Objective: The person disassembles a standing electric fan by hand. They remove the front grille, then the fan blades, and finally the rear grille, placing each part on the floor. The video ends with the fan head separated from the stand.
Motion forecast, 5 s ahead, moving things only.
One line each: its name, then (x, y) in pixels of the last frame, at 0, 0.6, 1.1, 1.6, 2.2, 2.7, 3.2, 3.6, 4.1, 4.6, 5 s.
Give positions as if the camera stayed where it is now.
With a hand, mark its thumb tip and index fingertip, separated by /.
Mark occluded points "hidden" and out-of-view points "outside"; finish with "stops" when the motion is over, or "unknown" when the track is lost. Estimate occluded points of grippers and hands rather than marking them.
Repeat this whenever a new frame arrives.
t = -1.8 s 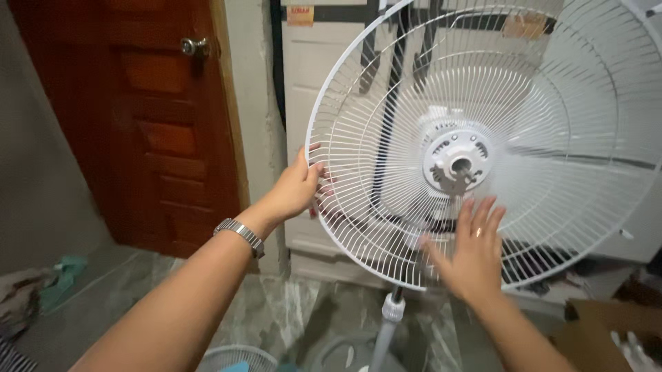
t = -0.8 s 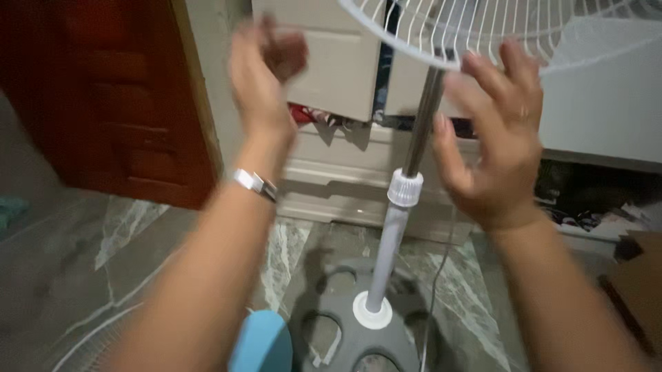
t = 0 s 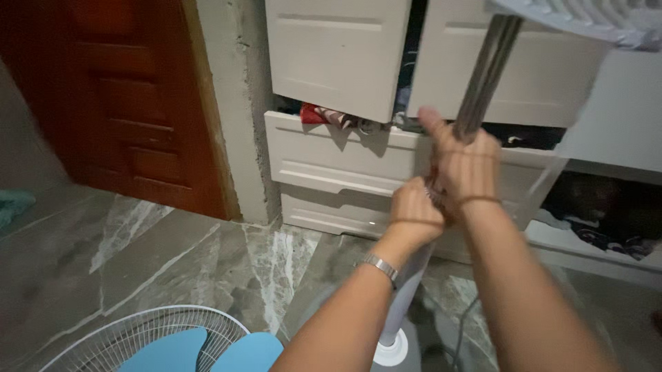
white standing fan: (468, 129) (475, 131) (483, 129) (483, 128) (492, 107) (497, 104) (509, 116) (526, 117) (525, 125) (540, 129) (555, 133)
left hand: (447, 200)/(433, 185) (460, 234)/(459, 223) (473, 212)/(460, 195) (457, 183)/(425, 121) (509, 129)/(499, 142) (511, 110)/(501, 130) (461, 218)/(452, 171) (486, 258)/(477, 244) (486, 242)/(477, 236) (492, 259)/(487, 246) (498, 279)/(485, 249)
right hand: (426, 115)/(438, 141) (431, 136)/(457, 163) (444, 131)/(447, 148) (451, 170)/(445, 160) (436, 218)/(433, 203) (433, 201)/(464, 176) (465, 214)/(451, 194) (460, 221)/(456, 196) (454, 207)/(464, 193) (463, 211)/(475, 203) (489, 240)/(475, 217)

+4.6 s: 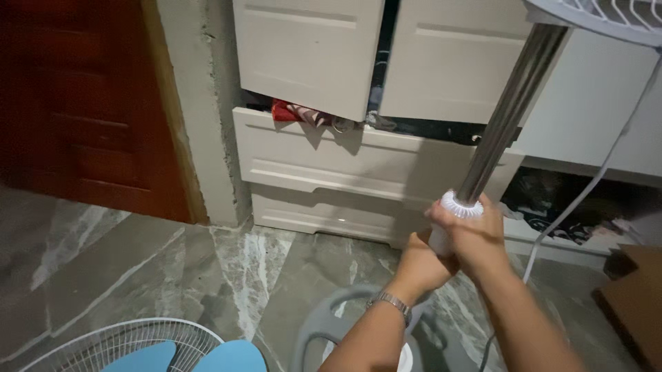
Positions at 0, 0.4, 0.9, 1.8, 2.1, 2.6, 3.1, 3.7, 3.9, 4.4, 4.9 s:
white standing fan: (500, 129) (513, 133) (510, 131) (505, 119) (504, 123) (486, 111) (489, 112) (473, 138) (468, 153) (462, 165) (464, 164)
left hand: (460, 254)/(454, 242) (465, 273)/(452, 244) (511, 157)/(470, 121) (538, 98)/(517, 111) (532, 115)/(517, 126) (512, 114)/(498, 120) (504, 115)/(495, 125) (487, 159)/(479, 159) (473, 193)/(459, 189) (468, 199)/(451, 189) (465, 192)/(453, 189)
right hand: (432, 209)/(442, 201) (457, 237)/(443, 215) (427, 209)/(483, 199) (442, 220)/(462, 192) (431, 216)/(460, 203) (431, 232)/(459, 203) (423, 228)/(454, 207) (422, 221)/(444, 200) (436, 216)/(448, 192) (432, 236)/(438, 222) (438, 238)/(437, 227)

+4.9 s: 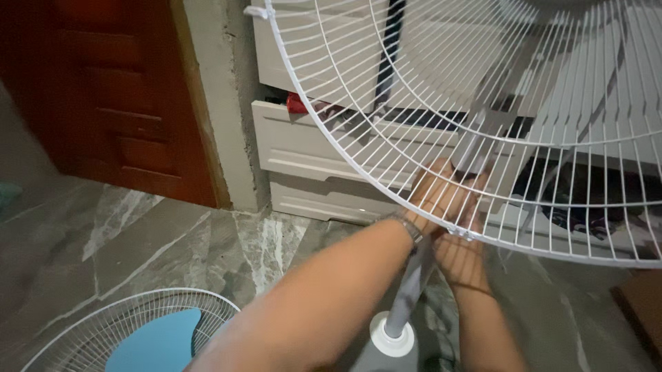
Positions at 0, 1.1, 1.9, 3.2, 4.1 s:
white standing fan: (474, 160) (483, 71) (471, 65) (464, 113) (466, 133)
left hand: (471, 187)/(460, 184) (484, 89)/(484, 90) (491, 80)/(483, 89) (470, 132)/(463, 144) (472, 173)/(459, 157)
right hand: (448, 233)/(448, 223) (404, 218)/(440, 200) (415, 227)/(424, 193) (419, 222)/(424, 201) (420, 223)/(425, 194)

